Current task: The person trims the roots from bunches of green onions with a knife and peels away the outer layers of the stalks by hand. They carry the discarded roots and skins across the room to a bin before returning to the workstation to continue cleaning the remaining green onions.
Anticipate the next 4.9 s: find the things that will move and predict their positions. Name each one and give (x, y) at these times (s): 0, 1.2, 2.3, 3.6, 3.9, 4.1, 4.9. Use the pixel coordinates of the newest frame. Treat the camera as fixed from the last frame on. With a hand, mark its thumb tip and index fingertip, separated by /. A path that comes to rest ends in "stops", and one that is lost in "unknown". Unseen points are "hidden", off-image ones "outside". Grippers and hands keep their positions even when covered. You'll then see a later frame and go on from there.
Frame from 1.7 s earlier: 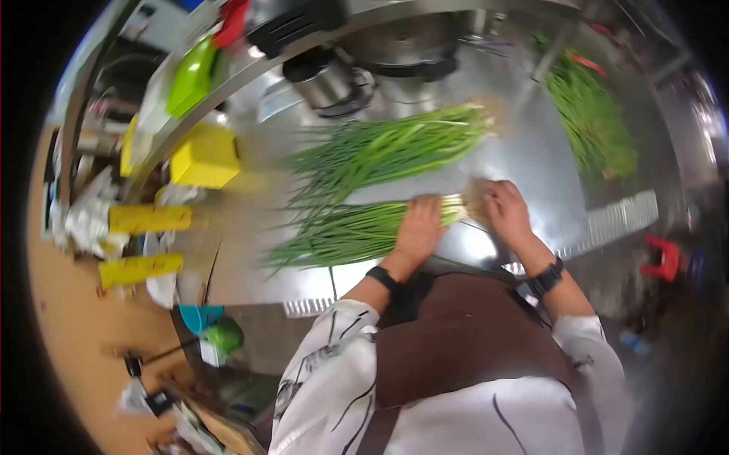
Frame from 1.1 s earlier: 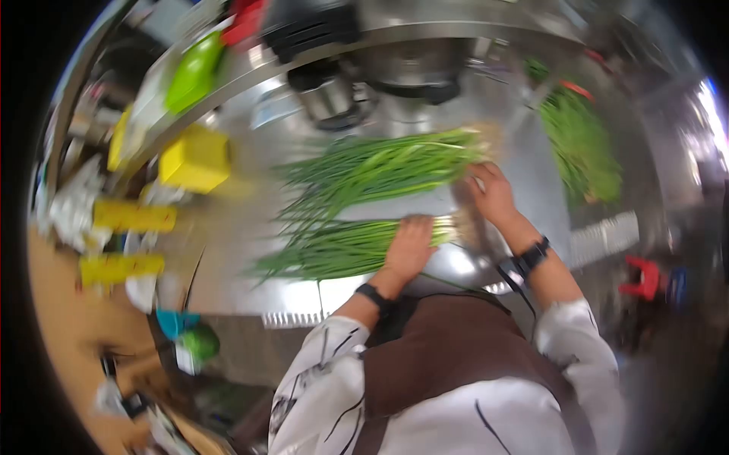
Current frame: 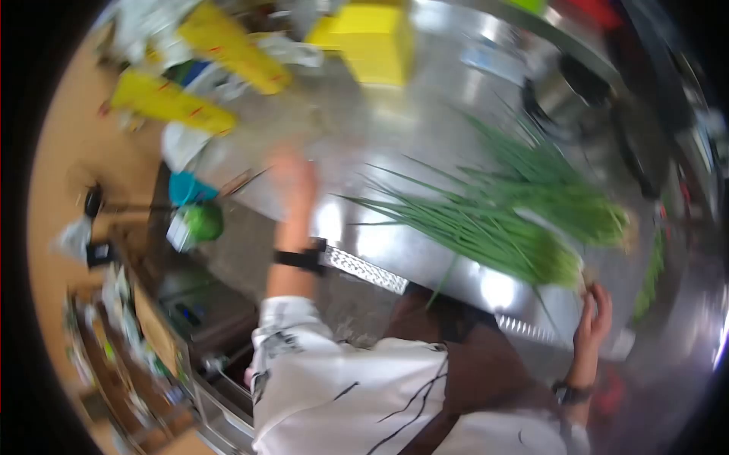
cleaver with wooden handle: (257, 174) (328, 156) (590, 308) (581, 292) (602, 314) (607, 318) (610, 300)
bunch of green onions: (484, 235) (484, 235) (499, 229) (517, 234) (510, 233) (481, 212) (364, 154)
left hand: (304, 169)/(294, 156) (358, 274)/(342, 281) (565, 290)/(573, 279) (567, 287)/(571, 280) (557, 281)/(560, 273) (530, 259)/(535, 250) (419, 178)/(425, 164)
right hand: (587, 297)/(591, 284) (558, 337)/(569, 303) (579, 356)/(579, 350) (572, 336)/(565, 344) (586, 346)/(580, 354) (596, 343)/(591, 353) (603, 323)/(605, 332)

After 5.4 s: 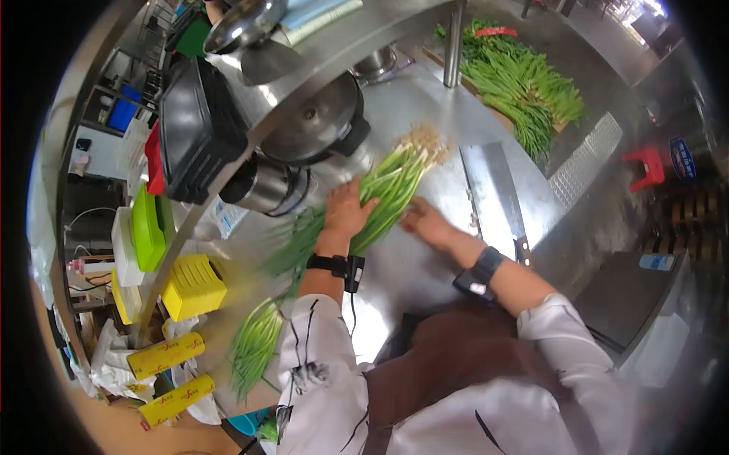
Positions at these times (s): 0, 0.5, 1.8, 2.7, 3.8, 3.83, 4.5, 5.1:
large pile of green onions: (367, 205) (339, 206) (334, 215) stops
small loose bunch of green onions: hidden hidden (348, 294) (350, 299) (355, 307) stops
left hand: (372, 201)/(353, 175) (341, 212)/(333, 205) (390, 294)/(390, 285) (403, 294)/(399, 276) (404, 298)/(406, 285) (404, 298)/(406, 285) (406, 286)/(410, 276) (405, 288)/(403, 275)
right hand: (400, 219)/(405, 199) (398, 259)/(392, 243) (447, 254)/(443, 242) (432, 292)/(430, 283) (431, 274)/(429, 262) (431, 273)/(429, 260) (428, 267)/(423, 257) (393, 199)/(386, 191)

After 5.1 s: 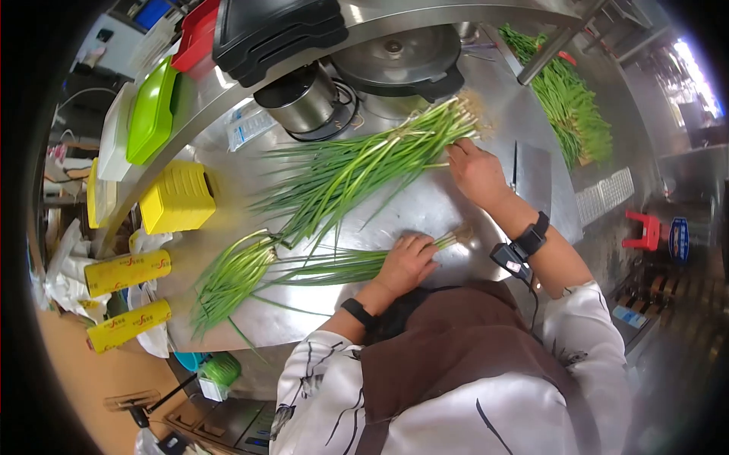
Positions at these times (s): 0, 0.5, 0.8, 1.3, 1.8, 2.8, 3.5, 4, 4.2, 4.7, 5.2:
small loose bunch of green onions: (362, 264) (380, 264) (380, 264) (380, 264) (371, 259) (395, 251) (395, 251) (385, 258) (384, 256) (401, 247) (401, 247)
single green onion: hidden (360, 159) (370, 156) (388, 217) hidden hidden hidden hidden hidden hidden hidden
left hand: (429, 260)/(434, 246) (351, 169)/(350, 164) (368, 167)/(365, 162) (392, 226)/(394, 198) (407, 252)/(409, 230) (397, 185)/(399, 177) (431, 181)/(436, 152) (370, 262)/(377, 242) (381, 264)/(381, 241) (414, 199)/(419, 182) (414, 167)/(417, 143)
right hand: (452, 165)/(447, 154) (406, 143)/(396, 138) (401, 147)/(398, 135) (450, 200)/(447, 191) (458, 234)/(454, 224) (456, 163)/(449, 155) (466, 167)/(467, 163) (453, 223)/(455, 222) (452, 231)/(453, 228) (477, 145)/(474, 135) (498, 136)/(495, 134)

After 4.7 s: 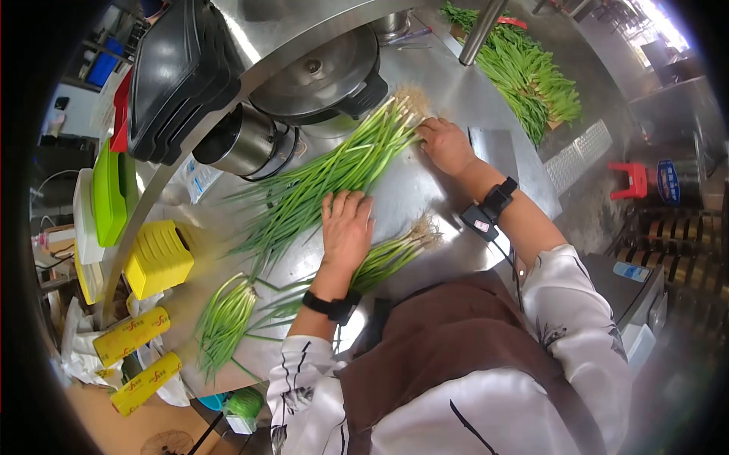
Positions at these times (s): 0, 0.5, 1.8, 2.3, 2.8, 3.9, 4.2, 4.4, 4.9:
small loose bunch of green onions: (364, 271) (364, 271) (343, 288) (340, 285) (341, 283) (340, 283) (340, 283) (342, 280) (361, 280)
left hand: (367, 218)/(367, 201) (353, 190)/(351, 165) (392, 273)/(386, 241) (396, 273)/(391, 241) (395, 268)/(392, 254) (390, 241)/(386, 238) (406, 259)/(398, 247) (404, 269)/(398, 258) (374, 217)/(364, 198)
right hand: (425, 143)/(419, 134) (431, 139)/(430, 136) (426, 238)/(424, 232) (426, 224)/(423, 220) (428, 234)/(421, 229) (424, 238)/(422, 233) (425, 237)/(422, 231) (428, 230)/(425, 223) (442, 132)/(432, 121)

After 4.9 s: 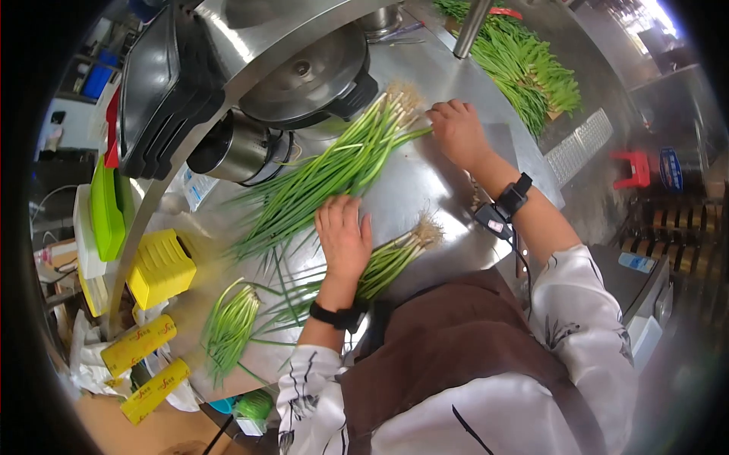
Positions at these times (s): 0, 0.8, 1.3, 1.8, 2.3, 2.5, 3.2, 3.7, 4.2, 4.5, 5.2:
small loose bunch of green onions: (370, 273) (370, 273) (370, 273) (370, 273) (370, 273) (370, 273) (349, 287) (343, 286) stops
handful of green onion stalks: hidden (342, 154) (360, 155) (343, 148) (343, 263) (357, 281) hidden hidden hidden hidden hidden
left hand: (372, 219)/(361, 201) (323, 170)/(319, 161) (359, 170)/(359, 160) (328, 169)/(329, 157) (336, 290)/(338, 265) (358, 290)/(359, 268) (378, 272)/(376, 251) (391, 260)/(387, 245) stops
right hand: (438, 128)/(427, 118) (399, 112)/(387, 106) (406, 139)/(392, 135) (426, 152)/(401, 118) (414, 206)/(412, 193) (404, 229)/(403, 226) (432, 231)/(427, 222) (425, 230)/(419, 226) (428, 225)/(422, 221) (426, 223)/(421, 219) (423, 257)/(416, 254)

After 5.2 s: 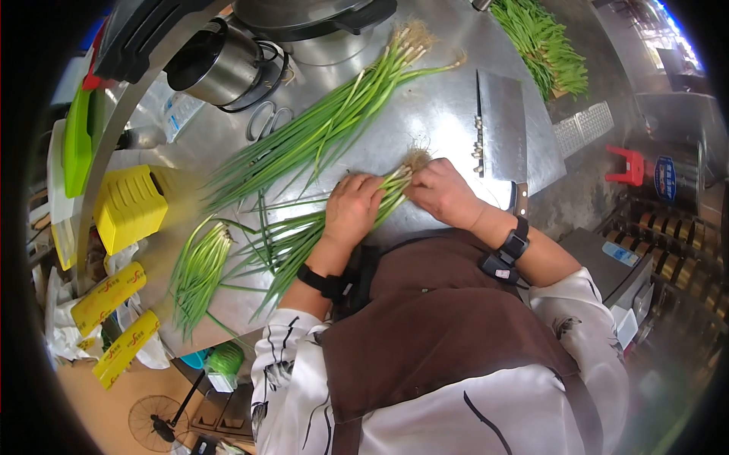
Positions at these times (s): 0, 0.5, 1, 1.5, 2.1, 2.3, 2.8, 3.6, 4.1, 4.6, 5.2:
cleaver with wooden handle: (503, 132) (503, 132) (503, 132) (503, 132) (503, 132) (503, 132) (501, 135) (440, 182) (430, 183) (433, 176) (423, 188)
left hand: (380, 192)/(381, 182) (380, 193)/(381, 183) (400, 218)/(390, 168) (399, 211)/(394, 175) (396, 208)/(393, 174) (396, 208)/(394, 174) (395, 208)/(392, 174) (395, 207)/(389, 173) (395, 208)/(399, 191) stops
right hand: (419, 198)/(412, 194) (427, 187)/(425, 182) (432, 168)/(426, 158) (423, 169)/(415, 164) (429, 171)/(420, 156) (426, 174)/(416, 160) (515, 192)/(527, 175) (474, 252)/(478, 247) (459, 255)/(462, 241) (458, 250)/(463, 235) (462, 255)/(466, 250)

